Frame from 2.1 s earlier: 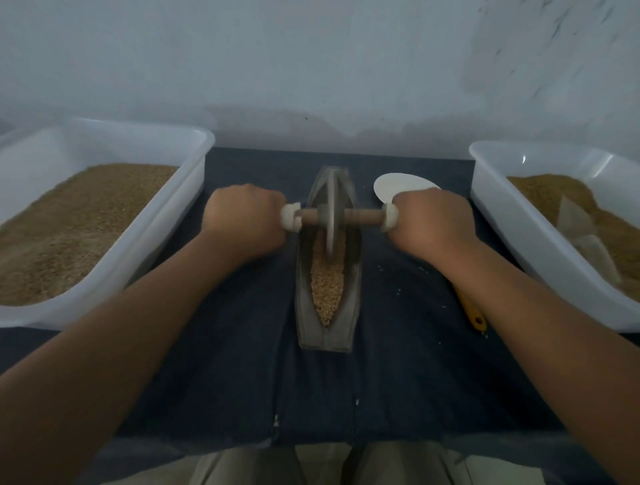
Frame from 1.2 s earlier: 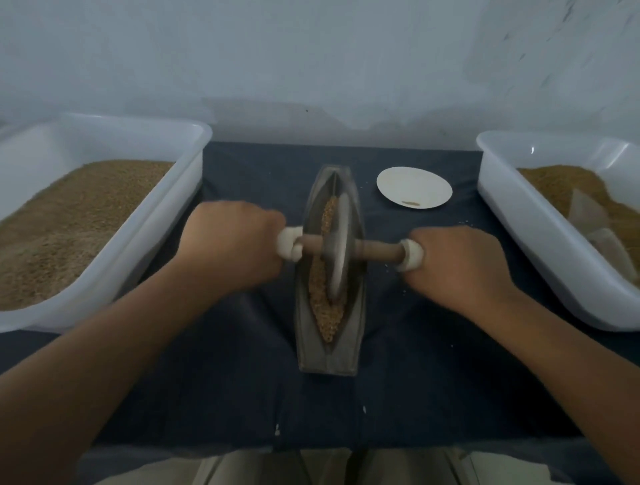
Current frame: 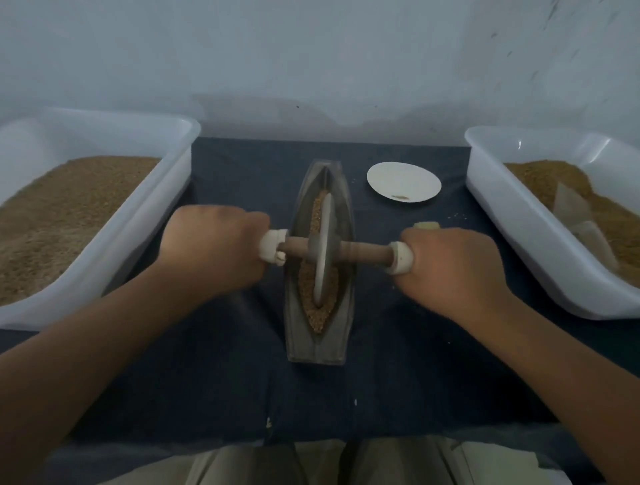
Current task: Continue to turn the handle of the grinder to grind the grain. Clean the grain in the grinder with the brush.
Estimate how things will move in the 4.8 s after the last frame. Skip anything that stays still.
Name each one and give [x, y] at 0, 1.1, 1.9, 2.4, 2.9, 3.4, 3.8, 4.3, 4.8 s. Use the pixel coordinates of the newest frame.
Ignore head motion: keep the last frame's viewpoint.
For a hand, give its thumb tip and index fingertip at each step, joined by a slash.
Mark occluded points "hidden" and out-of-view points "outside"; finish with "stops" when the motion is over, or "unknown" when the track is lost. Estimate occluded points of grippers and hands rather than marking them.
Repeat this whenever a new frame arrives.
metal grinding wheel with wooden handles: [325, 249] [330, 214] [311, 242] [307, 231] [304, 229] [305, 228] [290, 197] stops
orange-handled brush: [427, 226] [427, 226] [427, 226] [444, 222] [351, 173] [340, 199] [424, 197] [358, 219] [345, 246]
left hand: [262, 253]/[243, 247] [272, 214]/[260, 214] [266, 247]/[244, 262] [267, 242]/[245, 258] [268, 244]/[249, 258] [266, 250]/[252, 259] [265, 232]/[261, 241] [267, 236]/[256, 246] [266, 234]/[254, 246]
right hand: [391, 258]/[421, 263] [388, 215]/[401, 230] [468, 223]/[477, 219] [420, 227]/[412, 222] [344, 185]/[351, 182] [348, 215]/[354, 212] [441, 143]/[425, 190] [352, 170]/[359, 217] [328, 195]/[345, 240]

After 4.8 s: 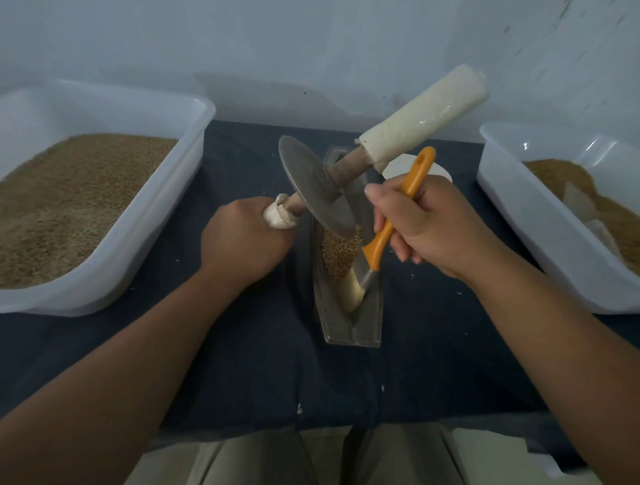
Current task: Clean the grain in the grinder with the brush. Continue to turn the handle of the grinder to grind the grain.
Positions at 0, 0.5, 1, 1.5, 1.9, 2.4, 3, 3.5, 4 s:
metal grinding wheel with wooden handles: [318, 187] [319, 189] [321, 191] [330, 207] [336, 219] [346, 226] [343, 217] [346, 236] [344, 232]
orange-handled brush: [385, 235] [383, 229] [461, 248] [473, 256] [490, 305] stops
left hand: [288, 222]/[275, 233] [288, 223]/[276, 235] [288, 225]/[275, 237] [289, 220]/[271, 241] [289, 228]/[269, 241] [288, 227]/[271, 227] [290, 222]/[272, 226] [286, 235]/[268, 236] [284, 236]/[265, 238]
right hand: [367, 184]/[379, 230] [373, 185]/[385, 229] [474, 218]/[445, 241] [473, 282]/[461, 257] [482, 236]/[484, 189] [396, 242]/[421, 237] [401, 222]/[421, 224] [404, 246]/[433, 249] [404, 239]/[425, 240]

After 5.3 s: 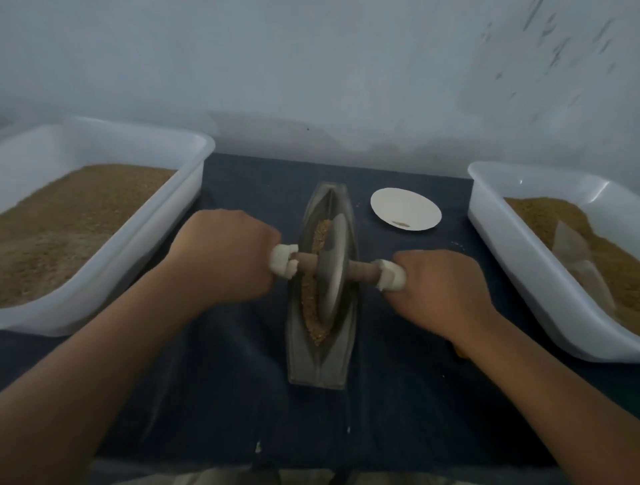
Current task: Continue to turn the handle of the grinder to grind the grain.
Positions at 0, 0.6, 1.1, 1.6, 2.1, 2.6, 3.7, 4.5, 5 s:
metal grinding wheel with wooden handles: [335, 268] [334, 264] [327, 235] [325, 228] [329, 246] [326, 268] [327, 271] [329, 258] [328, 275]
left hand: [267, 265]/[250, 263] [269, 260]/[254, 257] [278, 236]/[261, 240] [278, 228]/[263, 236] [279, 243]/[262, 244] [268, 273]/[249, 267] [263, 283]/[251, 274] [270, 261]/[255, 257] [257, 286]/[244, 276]
right hand: [383, 279]/[409, 285] [384, 275]/[407, 282] [378, 238]/[399, 243] [382, 228]/[400, 236] [378, 247]/[404, 257] [386, 280]/[412, 283] [388, 280]/[413, 283] [385, 263]/[412, 272] [389, 285]/[419, 289]

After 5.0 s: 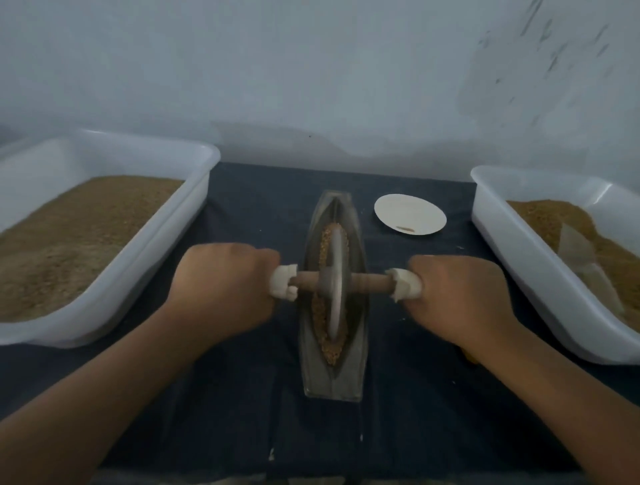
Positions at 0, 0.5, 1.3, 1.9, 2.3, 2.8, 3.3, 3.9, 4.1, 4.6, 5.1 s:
metal grinding wheel with wooden handles: [336, 282] [335, 256] [335, 278] [339, 281] [339, 232] [338, 222] [334, 243] [335, 245] [336, 226] [335, 224] [341, 251]
left hand: [265, 294]/[253, 285] [278, 259]/[264, 259] [268, 290]/[255, 280] [267, 290]/[255, 279] [293, 233]/[273, 231] [290, 222]/[278, 223] [282, 246]/[267, 248] [281, 247]/[266, 247] [293, 227]/[274, 230] [289, 228]/[274, 232] [284, 245]/[270, 245]
right hand: [397, 291]/[426, 294] [390, 255]/[417, 266] [399, 287]/[426, 290] [400, 292]/[427, 297] [391, 230]/[410, 245] [392, 221]/[406, 236] [394, 246]/[412, 253] [395, 244]/[414, 255] [399, 227]/[411, 240] [396, 225]/[412, 235] [395, 258]/[416, 268]

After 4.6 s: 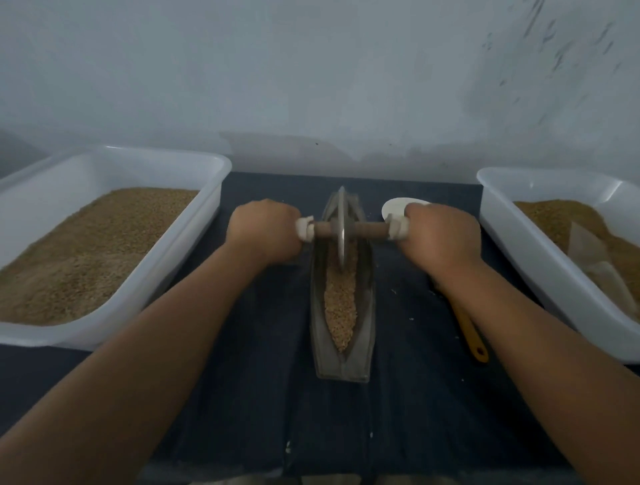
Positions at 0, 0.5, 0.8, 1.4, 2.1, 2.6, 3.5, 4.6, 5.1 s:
metal grinding wheel with wooden handles: [343, 229] [350, 254] [348, 243] [346, 232] [350, 253] [347, 228] [344, 275] [349, 260] [344, 228]
left hand: [299, 233]/[285, 238] [294, 250]/[281, 250] [297, 238]/[284, 240] [302, 230]/[285, 234] [291, 249]/[281, 247] [305, 229]/[287, 231] [285, 278]/[269, 277] [287, 262]/[276, 263] [302, 236]/[286, 239]
right hand: [403, 228]/[419, 238] [403, 260]/[424, 270] [401, 245]/[420, 261] [400, 229]/[418, 245] [403, 259]/[425, 271] [403, 228]/[417, 241] [409, 283]/[432, 287] [409, 274]/[425, 280] [404, 230]/[417, 235]

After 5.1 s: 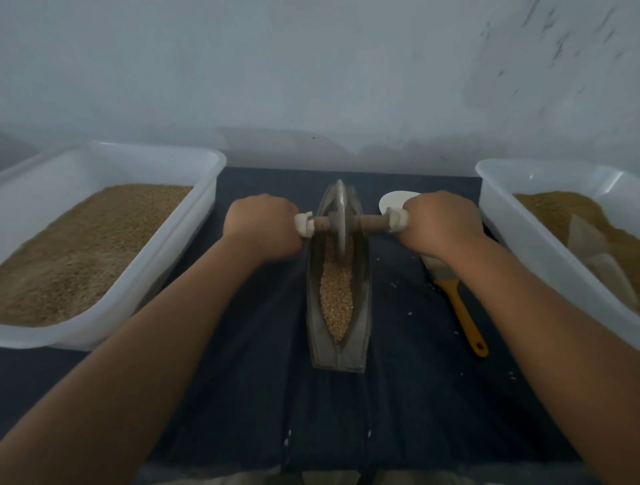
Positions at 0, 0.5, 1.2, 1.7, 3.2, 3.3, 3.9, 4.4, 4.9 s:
metal grinding wheel with wooden handles: [341, 223] [345, 221] [344, 226] [342, 219] [350, 268] [349, 268] [337, 270] [340, 262] [344, 230]
left hand: [299, 231]/[283, 234] [301, 228]/[284, 227] [296, 231]/[283, 233] [303, 227]/[286, 226] [281, 271]/[271, 266] [282, 267]/[270, 264] [284, 279]/[265, 280] [280, 271]/[266, 271] [292, 234]/[282, 236]
right hand: [402, 224]/[415, 229] [405, 230]/[415, 234] [399, 231]/[416, 238] [398, 223]/[415, 233] [407, 287]/[426, 291] [404, 287]/[427, 294] [406, 275]/[434, 280] [409, 269]/[430, 276] [400, 233]/[417, 244]

